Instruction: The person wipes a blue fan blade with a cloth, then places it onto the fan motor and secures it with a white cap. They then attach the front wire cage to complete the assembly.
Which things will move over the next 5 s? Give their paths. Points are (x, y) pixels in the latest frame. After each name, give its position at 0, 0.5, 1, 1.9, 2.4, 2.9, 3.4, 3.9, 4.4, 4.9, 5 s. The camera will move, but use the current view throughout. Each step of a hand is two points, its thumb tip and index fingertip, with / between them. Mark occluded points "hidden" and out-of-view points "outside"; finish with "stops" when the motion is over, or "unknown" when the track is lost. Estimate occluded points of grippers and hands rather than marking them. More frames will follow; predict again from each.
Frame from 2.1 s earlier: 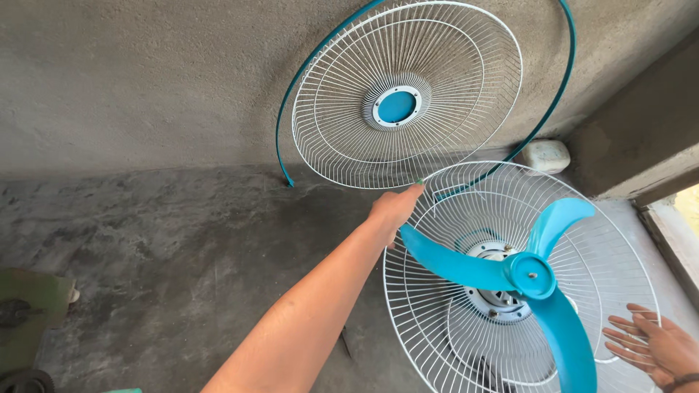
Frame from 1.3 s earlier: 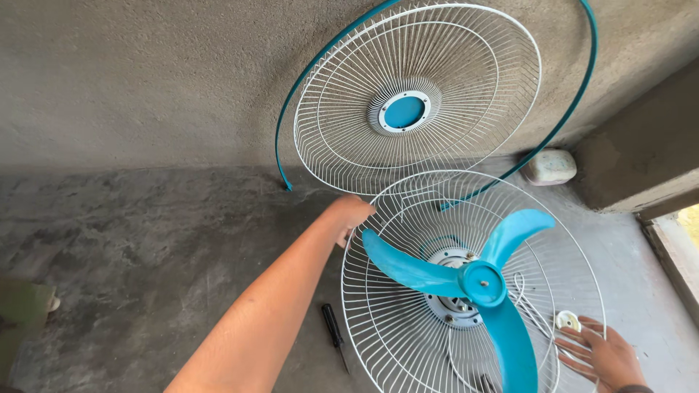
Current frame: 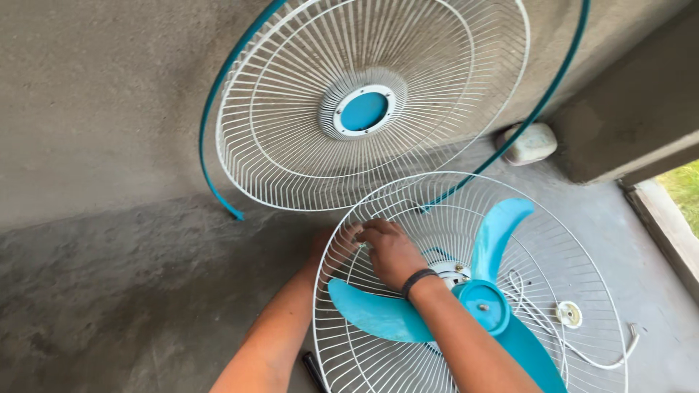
blue three-blade fan propeller: (481, 308) (481, 308) (481, 308) (469, 315) (470, 320) (497, 337) stops
round white cap: (569, 314) (569, 314) (569, 314) (569, 314) (569, 314) (569, 314) (567, 326) (618, 355) outside outside outside
left hand: (359, 243)/(359, 228) (360, 236)/(363, 225) (357, 239)/(359, 234) (379, 277)/(383, 272) outside outside/(534, 386) outside (630, 392)/outside outside outside outside
right hand: (373, 251)/(358, 236) (374, 253)/(359, 239) (396, 234)/(379, 218) (484, 353)/(464, 293) (465, 338)/(475, 289) (622, 331)/(633, 318) (565, 346)/(570, 320) (656, 372)/(641, 365) outside outside outside

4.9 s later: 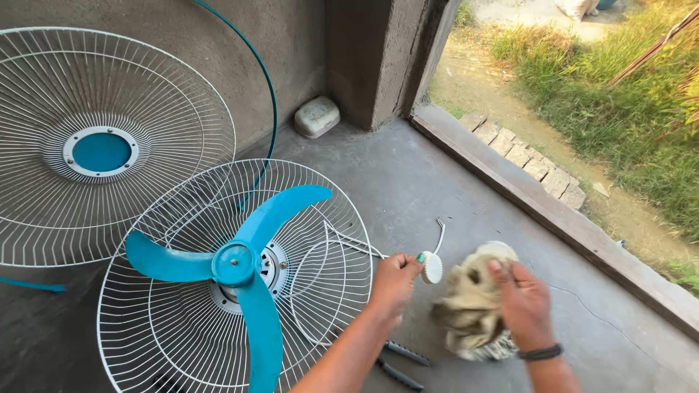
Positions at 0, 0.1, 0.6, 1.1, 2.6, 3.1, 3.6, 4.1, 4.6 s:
round white cap: (431, 267) (431, 267) (426, 261) (405, 261) (382, 253) (392, 243) (385, 245) (382, 244) (375, 229)
dirty beige cloth: (476, 303) (457, 293) (428, 301) (403, 304) (388, 318) (391, 317) (392, 311) (389, 316) (385, 320)
left hand: (422, 261)/(424, 268) (426, 263)/(430, 267) (410, 259)/(419, 266) (383, 233)/(408, 255) (366, 231)/(392, 253) (371, 222)/(395, 245) (359, 216)/(389, 236) (354, 216)/(391, 243) (350, 215)/(382, 240)
right hand: (489, 269)/(483, 262) (457, 267)/(452, 253) (448, 237)/(437, 243) (400, 286)/(399, 270) (377, 277)/(377, 262) (389, 267)/(387, 252) (378, 267)/(388, 247) (373, 273)/(373, 254) (374, 262)/(368, 248)

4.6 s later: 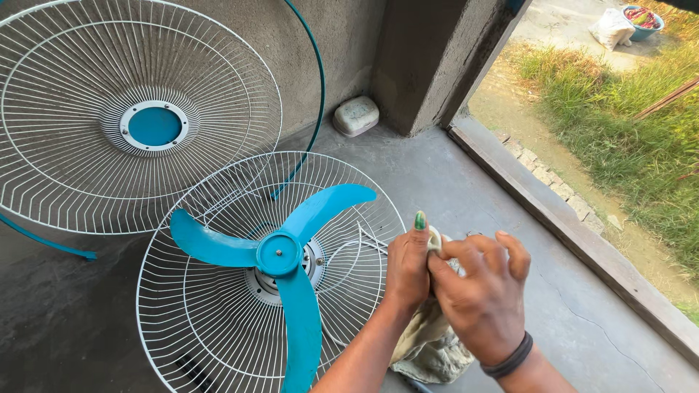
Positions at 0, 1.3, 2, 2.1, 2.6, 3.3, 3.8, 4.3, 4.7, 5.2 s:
blue three-blade fan propeller: (278, 254) (278, 254) (278, 254) (278, 254) (278, 254) (272, 246) (271, 247) (271, 242) (269, 250) (269, 250)
round white cap: (433, 242) (380, 242) (241, 226) hidden hidden hidden hidden hidden (254, 202) (270, 221)
dirty beige cloth: (430, 336) (435, 281) stops
left hand: (420, 226)/(440, 254) (361, 211)/(404, 238) (255, 233)/(260, 229) (266, 238)/(270, 233) (272, 236)/(279, 233) (269, 242)/(270, 241) (275, 242)/(272, 241) (265, 243)/(280, 235) (263, 205)/(272, 192) (255, 171)/(288, 183)
right hand: (435, 277)/(432, 262) (393, 265)/(391, 249) (286, 238)/(285, 235) (286, 236)/(285, 234) (289, 235)/(290, 231) (284, 237)/(286, 232) (283, 241)/(282, 235) (288, 247)/(282, 232) (306, 237)/(300, 226) (267, 232)/(253, 191)

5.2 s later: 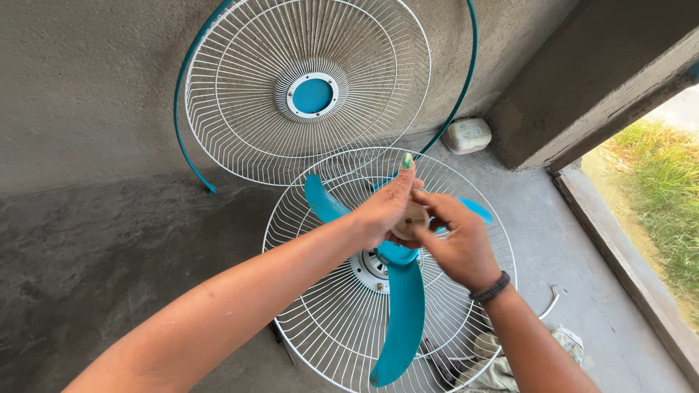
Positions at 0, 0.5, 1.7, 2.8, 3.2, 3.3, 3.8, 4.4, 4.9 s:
round white cap: (410, 221) (416, 219) (400, 238) stops
left hand: (411, 169)/(424, 190) (414, 198)/(414, 192) (389, 238)/(393, 227) (362, 260)/(388, 222) (366, 256)/(385, 228) stops
right hand: (413, 231)/(415, 189) (410, 243)/(417, 218) (406, 252)/(398, 230) (396, 255)/(400, 234) (387, 249)/(397, 233) (384, 244)/(403, 233) (386, 230)/(409, 216) (386, 250)/(410, 237) (404, 255)/(403, 234)

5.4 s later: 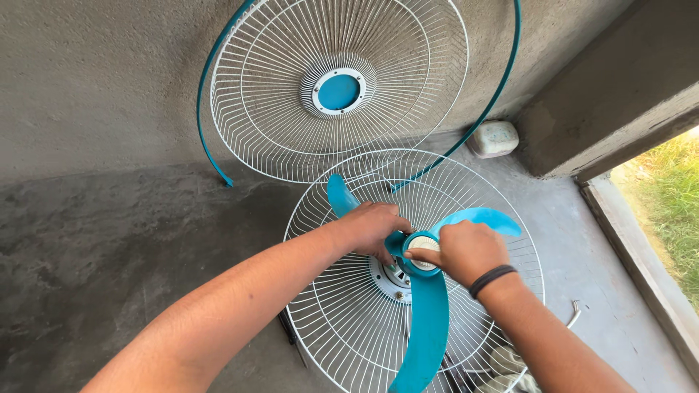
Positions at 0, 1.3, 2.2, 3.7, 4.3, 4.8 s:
right hand: (414, 257)/(453, 255) (415, 263)/(432, 248) (409, 256)/(440, 252) (412, 259)/(439, 254) (433, 270)/(421, 244) (410, 256)/(444, 255)

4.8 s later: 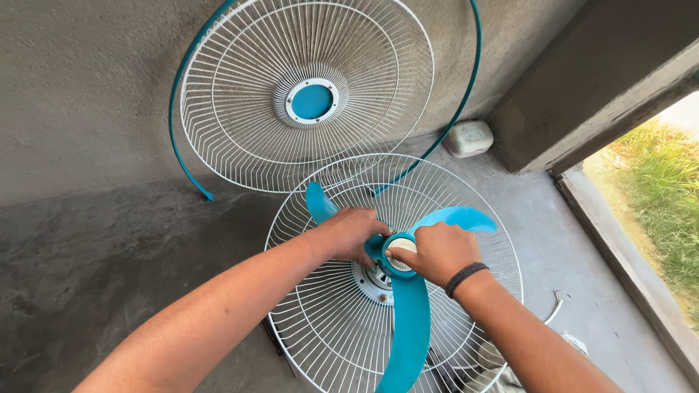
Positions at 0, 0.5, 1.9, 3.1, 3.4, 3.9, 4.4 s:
right hand: (391, 256)/(423, 252) (392, 260)/(410, 247) (411, 269)/(394, 243) (396, 265)/(410, 243) (414, 267)/(394, 244) (409, 267)/(398, 242) (411, 272)/(390, 248)

